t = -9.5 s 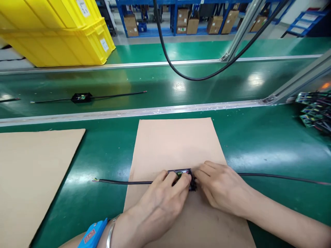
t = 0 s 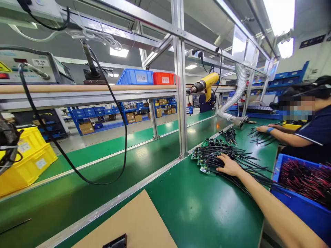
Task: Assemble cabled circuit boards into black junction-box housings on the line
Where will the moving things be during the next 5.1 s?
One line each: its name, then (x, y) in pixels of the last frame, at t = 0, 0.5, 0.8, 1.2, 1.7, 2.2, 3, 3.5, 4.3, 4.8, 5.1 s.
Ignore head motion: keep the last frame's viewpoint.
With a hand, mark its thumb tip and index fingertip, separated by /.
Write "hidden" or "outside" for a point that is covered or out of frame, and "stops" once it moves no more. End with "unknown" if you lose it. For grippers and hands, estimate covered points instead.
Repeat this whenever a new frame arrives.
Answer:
green circuit board with black cables: hidden (188, 168) (187, 168) (176, 168) (168, 220) (135, 189) (119, 145) outside outside outside outside
green circuit board with black cables: hidden (187, 173) (187, 173) (176, 184) (168, 223) (138, 187) (134, 151) outside outside outside outside
green circuit board with black cables: hidden (188, 178) (187, 178) (176, 200) (169, 228) (141, 188) (146, 160) outside outside outside outside
green circuit board with black cables: hidden (187, 182) (187, 183) (177, 220) (170, 235) (144, 188) (161, 172) outside outside hidden hidden
right hand: (218, 168)/(217, 157) (221, 196)/(219, 181) (195, 171)/(199, 168) (197, 220)/(194, 217) (195, 235)/(171, 201) (172, 206)/(175, 195) (200, 187)/(191, 175) outside outside outside outside

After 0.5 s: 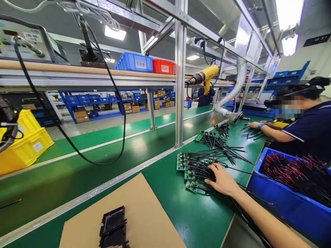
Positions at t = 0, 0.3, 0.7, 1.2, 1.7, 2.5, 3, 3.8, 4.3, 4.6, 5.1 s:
black junction-box housing: (114, 238) (114, 241) (114, 244) outside stops
green circuit board with black cables: (181, 156) (181, 156) (170, 153) (161, 189) (133, 165) (119, 124) (129, 244) outside outside outside (113, 224)
green circuit board with black cables: (180, 161) (180, 160) (170, 166) (161, 192) (136, 164) (133, 131) outside outside outside outside outside
green circuit board with black cables: (180, 165) (180, 165) (168, 180) (160, 195) (138, 165) (144, 140) outside outside outside outside outside
green circuit board with black cables: (180, 168) (179, 169) (168, 195) (161, 200) (140, 165) (156, 150) outside outside hidden hidden hidden
right hand: (208, 180)/(208, 168) (188, 159)/(191, 157) (185, 192)/(182, 191) (181, 197)/(164, 172) (164, 178)/(168, 171) (189, 162)/(182, 154) (148, 234)/(135, 222) outside outside outside (115, 221)/(119, 219)

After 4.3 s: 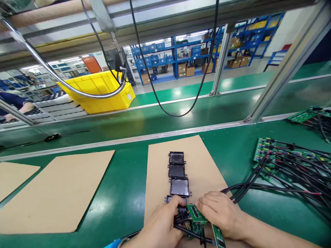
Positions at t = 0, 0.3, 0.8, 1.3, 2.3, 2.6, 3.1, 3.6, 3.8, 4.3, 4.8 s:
green circuit board with black cables: (197, 213) (197, 190) (176, 157) (172, 151) (172, 162) (171, 161) (174, 163) (174, 163) (175, 166) (178, 158) (175, 159)
green circuit board with black cables: (192, 206) (191, 208) (181, 187) stops
green circuit board with black cables: (191, 221) (189, 226) (191, 204) stops
left hand: (183, 227)/(187, 213) (179, 212)/(181, 207) (176, 163)/(176, 162) (169, 154)/(167, 157) (167, 167)/(172, 157) (164, 163)/(163, 167) (161, 163)/(166, 164) (161, 167)/(166, 169) (162, 166)/(167, 167) (172, 168)/(181, 164) (171, 171)/(178, 167)
right hand: (203, 212)/(199, 214) (203, 193)/(201, 187) (181, 158)/(182, 158) (177, 151)/(173, 149) (178, 161)/(176, 162) (177, 161)/(176, 163) (180, 163)/(175, 162) (177, 160)/(176, 161) (168, 162)/(170, 157) (187, 157)/(188, 157) (184, 157)/(188, 160)

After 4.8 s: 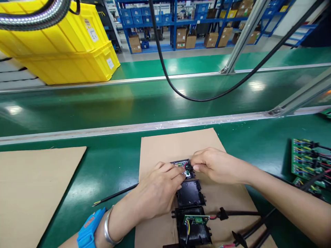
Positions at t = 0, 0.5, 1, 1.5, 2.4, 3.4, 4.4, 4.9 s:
black junction-box housing: (188, 194) (188, 194) (188, 194) (188, 194) (186, 197) (186, 193) (187, 197) (197, 203)
green circuit board with black cables: (197, 220) (197, 220) (197, 220) (197, 215) (183, 195) (184, 194) (187, 199) (196, 199)
left hand: (176, 188)/(186, 180) (175, 189)/(187, 179) (179, 190)/(191, 167) (195, 238)/(193, 209) (171, 203)/(178, 184) (169, 196)/(174, 201) (164, 195)/(170, 198) (185, 220)/(197, 204)
right hand: (196, 165)/(204, 173) (197, 167)/(199, 171) (200, 167)/(196, 172) (218, 221)/(224, 235) (194, 194)/(184, 194) (191, 189)/(191, 193) (174, 190)/(175, 181) (209, 187)/(202, 178)

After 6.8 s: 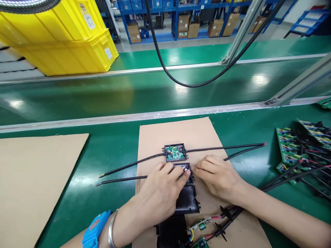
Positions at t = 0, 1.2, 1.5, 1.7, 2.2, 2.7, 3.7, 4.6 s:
black junction-box housing: (175, 152) (161, 90) (156, 91) stops
black junction-box housing: (180, 174) (162, 100) (156, 101) stops
black junction-box housing: (186, 200) (186, 200) (184, 199) (183, 193) (189, 210) (183, 194) (183, 191) (181, 191)
green circuit board with black cables: (175, 152) (161, 90) (156, 91) stops
green circuit board with black cables: (182, 172) (162, 100) (156, 101) stops
green circuit board with black cables: (200, 225) (200, 225) (200, 225) (200, 225) (186, 197) (181, 193) stops
left hand: (174, 188)/(190, 173) (137, 103)/(136, 98) (162, 174)/(163, 164) outside/(181, 199) (178, 205)/(184, 197) (181, 206)/(174, 187) (168, 202)/(172, 185) (165, 189)/(162, 197)
right hand: (201, 171)/(193, 174) (200, 95)/(195, 89) (198, 190)/(197, 182) (198, 193)/(200, 187) (204, 183)/(196, 178) (187, 183)/(186, 185) (190, 187)/(185, 190) (187, 184)/(185, 191)

